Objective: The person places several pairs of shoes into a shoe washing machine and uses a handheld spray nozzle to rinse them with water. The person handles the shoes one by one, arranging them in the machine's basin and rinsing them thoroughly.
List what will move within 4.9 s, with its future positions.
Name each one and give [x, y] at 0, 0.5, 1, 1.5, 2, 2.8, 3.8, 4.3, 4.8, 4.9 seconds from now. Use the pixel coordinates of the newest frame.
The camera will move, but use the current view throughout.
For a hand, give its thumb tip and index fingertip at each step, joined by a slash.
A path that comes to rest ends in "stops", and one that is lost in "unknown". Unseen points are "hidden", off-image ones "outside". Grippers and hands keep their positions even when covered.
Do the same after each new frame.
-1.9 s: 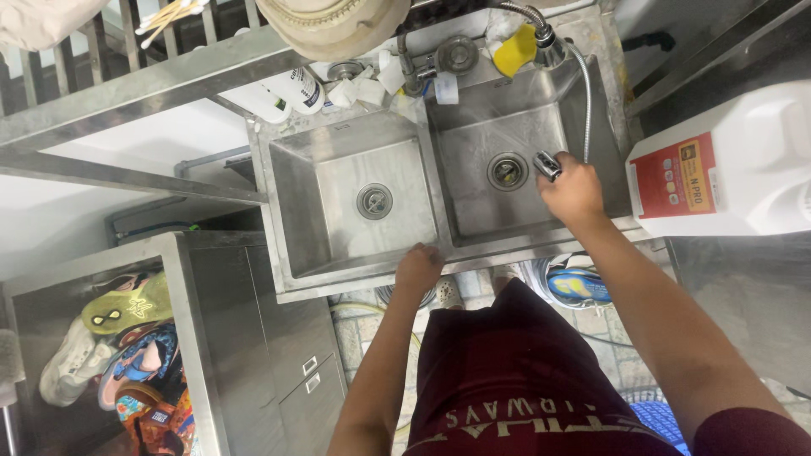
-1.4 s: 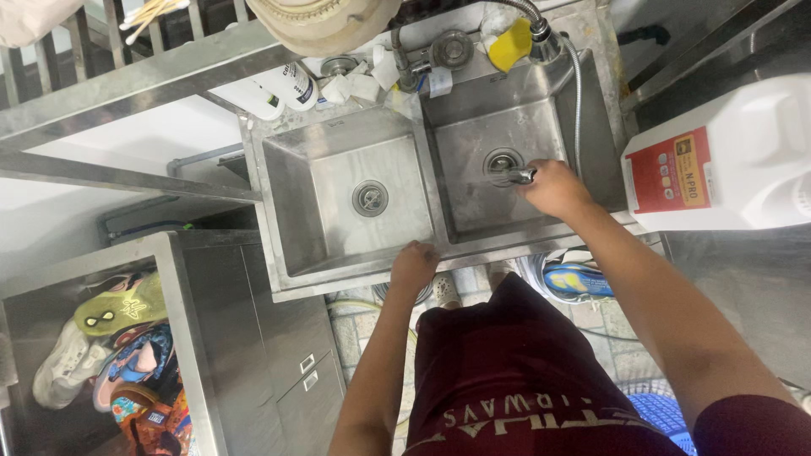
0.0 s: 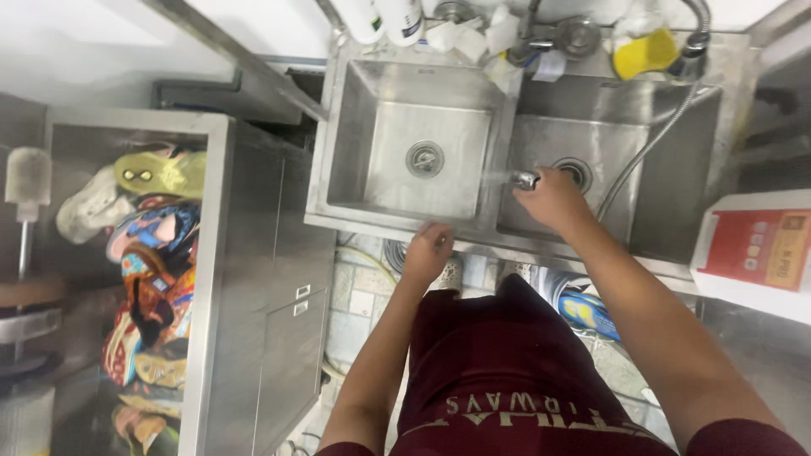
chrome handheld spray nozzle: [526, 181] [454, 162] [472, 188] [493, 153] [480, 162] [467, 180] [511, 133] [478, 142] [522, 160] [517, 160]
left hand: [449, 239]/[450, 228] [380, 301]/[375, 295] [393, 307]/[391, 304] [393, 302]/[391, 300] [391, 300]/[390, 298] [397, 296]/[398, 293] [396, 296]/[398, 294] [398, 300]/[401, 298] [403, 284]/[404, 282] [408, 276]/[409, 273]
right hand: [518, 192]/[530, 182] [440, 169]/[452, 161] [479, 197]/[484, 194] [493, 165]/[502, 160] [475, 175]/[488, 169] [463, 193]/[468, 184] [502, 144]/[514, 133] [470, 153]/[484, 145] [523, 174]/[532, 168] [513, 171]/[527, 163]

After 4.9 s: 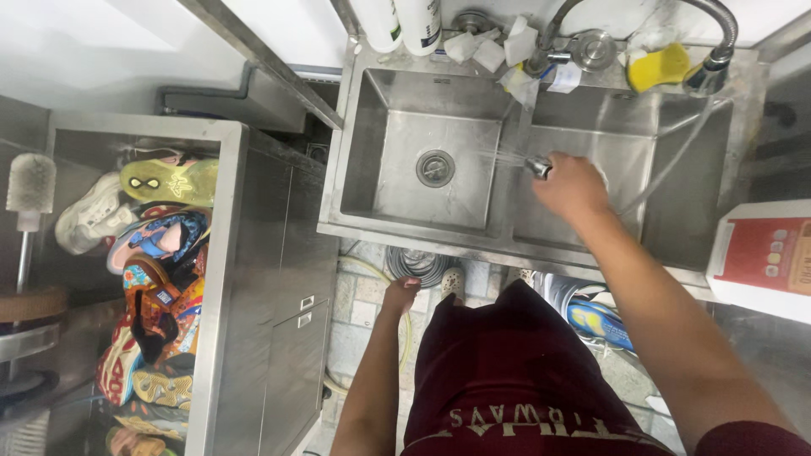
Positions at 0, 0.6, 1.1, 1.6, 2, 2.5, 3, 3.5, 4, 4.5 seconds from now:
chrome handheld spray nozzle: [540, 167] [600, 177] [562, 217] [723, 156] outside hidden hidden hidden hidden hidden
orange patterned sneaker with gum sole: [147, 301] [147, 301] [147, 301] [147, 301] [147, 301] [147, 301] [147, 301] [147, 301] [147, 301] [175, 289]
left hand: [419, 284]/[419, 281] [468, 222]/[472, 230] [453, 149]/[465, 160] [485, 178]/[483, 171] [460, 184]/[460, 181] [449, 201]/[448, 197] [398, 242]/[400, 237] [264, 314]/[267, 306] [186, 348]/[188, 348] [186, 331]/[198, 332]
right hand: [536, 178]/[548, 170] [587, 183]/[598, 173] [551, 223]/[561, 217] [697, 151]/[722, 157] outside [746, 60]/[751, 53] [715, 84]/[732, 68] [480, 207]/[484, 200] [304, 260]/[302, 250] [185, 260]/[180, 251]

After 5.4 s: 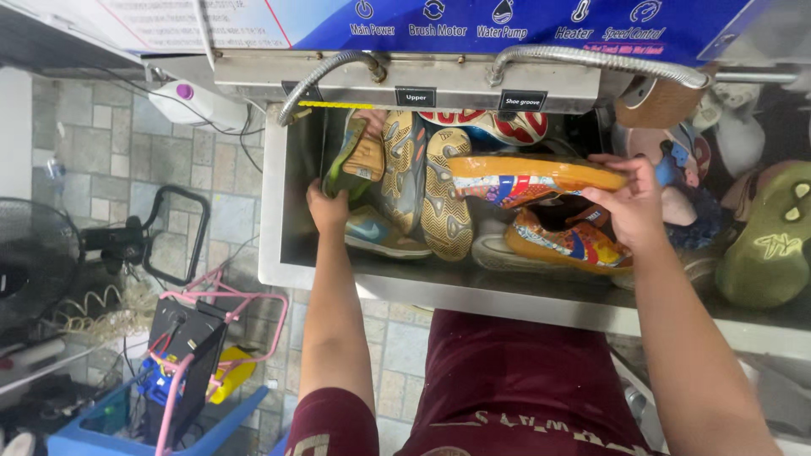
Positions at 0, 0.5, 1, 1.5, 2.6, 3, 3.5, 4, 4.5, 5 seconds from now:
orange patterned sneaker with gum sole: [535, 180] [523, 182] [523, 164] [514, 157] [516, 156] [441, 203] [452, 239] [515, 214] [484, 243] [482, 244]
tan and green sneaker with blue swoosh: [383, 236] [383, 236] [383, 236] [383, 236] [383, 236] [381, 231] [375, 230] [357, 225] stops
gray sneaker with tan patterned sole: [447, 193] [447, 193] [447, 193] [447, 193] [447, 193] [447, 193] [447, 193] [439, 152] [439, 159] [440, 162]
left hand: [345, 192]/[320, 179] [365, 193]/[349, 185] [365, 170]/[346, 152] [360, 176]/[338, 171] [365, 188]/[340, 145] [365, 249]/[328, 201] [359, 236]/[351, 216] [469, 186]/[470, 176] [466, 199]/[479, 179] [454, 238]/[453, 210]
right hand: [585, 196]/[610, 171] [543, 214]/[568, 197] [560, 210]/[545, 153] [534, 207]/[530, 155] [539, 204]/[538, 151] [477, 248]/[463, 195] [479, 277]/[446, 234] [537, 248]/[498, 203] [503, 288]/[488, 238] [488, 280]/[469, 233]

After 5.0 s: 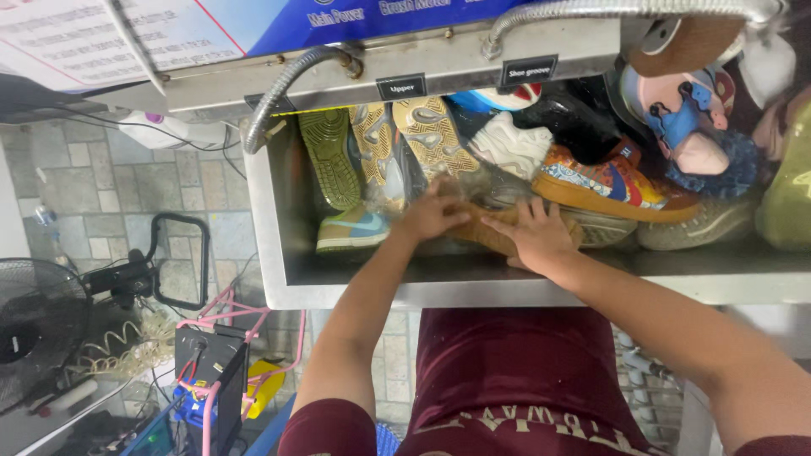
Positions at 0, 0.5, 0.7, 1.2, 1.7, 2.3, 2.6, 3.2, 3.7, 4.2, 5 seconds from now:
orange patterned sneaker with gum sole: [501, 229] [500, 230] [497, 227] [494, 225] [480, 216] [470, 212] stops
pink sneaker with olive green sole: [788, 184] [788, 184] [788, 184] outside outside outside outside outside outside outside [790, 101]
pink and blue sneaker: [688, 123] [688, 123] [688, 123] [688, 123] [688, 123] [714, 119] [720, 119] [736, 127] [736, 127] [736, 127] [698, 132]
left hand: [467, 222]/[460, 191] [462, 249]/[461, 195] [456, 243]/[459, 194] [455, 231]/[483, 202] [473, 197]/[466, 184] [717, 111]/[710, 59] [713, 106]/[711, 56] [668, 80]/[610, 75] [672, 19]/outside [657, 38]/[652, 22] [715, 109]/[746, 47]
right hand: [511, 263]/[483, 217] [499, 246]/[477, 215] [491, 238]/[479, 211] [750, 188]/outside outside [805, 126]/outside outside [764, 120]/[790, 53] [792, 128]/outside [800, 87]/outside [810, 97]/[809, 86]

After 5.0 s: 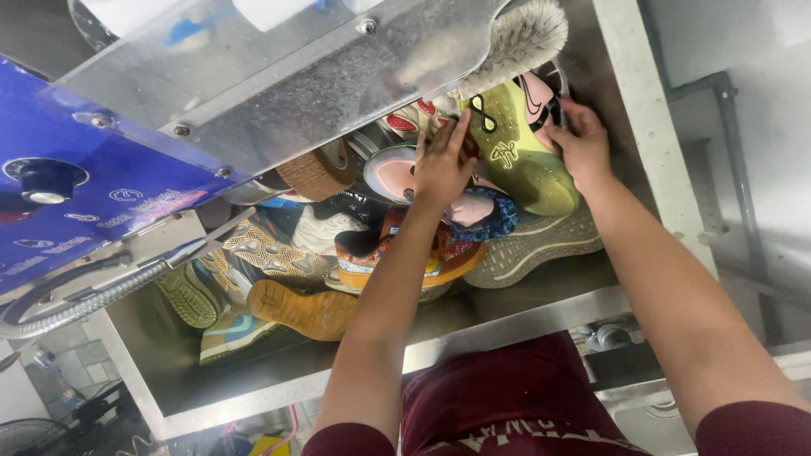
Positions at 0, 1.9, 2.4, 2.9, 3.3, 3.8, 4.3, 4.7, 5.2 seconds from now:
left hand: [473, 162]/[463, 112] [379, 303]/[386, 302] [533, 385]/[533, 388] outside outside outside outside outside outside
right hand: [553, 128]/[555, 114] [740, 122]/[737, 113] outside outside outside outside outside outside outside

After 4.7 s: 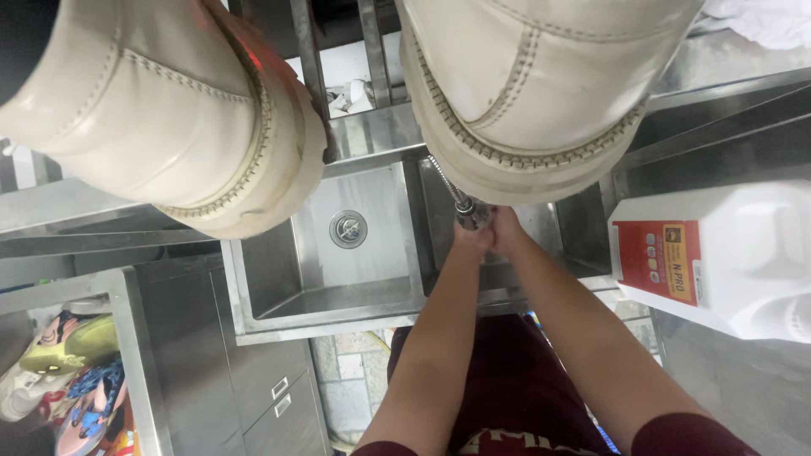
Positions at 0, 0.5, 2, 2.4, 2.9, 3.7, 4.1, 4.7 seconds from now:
left hand: [471, 194]/[478, 189] [463, 196]/[479, 188] [444, 215]/[453, 212] [470, 186]/[488, 194] [430, 210]/[434, 201] [452, 190]/[462, 188] [462, 207]/[469, 198] [449, 201]/[456, 192]
right hand: [495, 186]/[475, 190] [484, 213]/[485, 201] [458, 207]/[460, 201] [512, 207]/[504, 206] [450, 213]/[450, 209] [491, 217]/[482, 218] [489, 194]/[484, 202] [490, 204]/[478, 206]

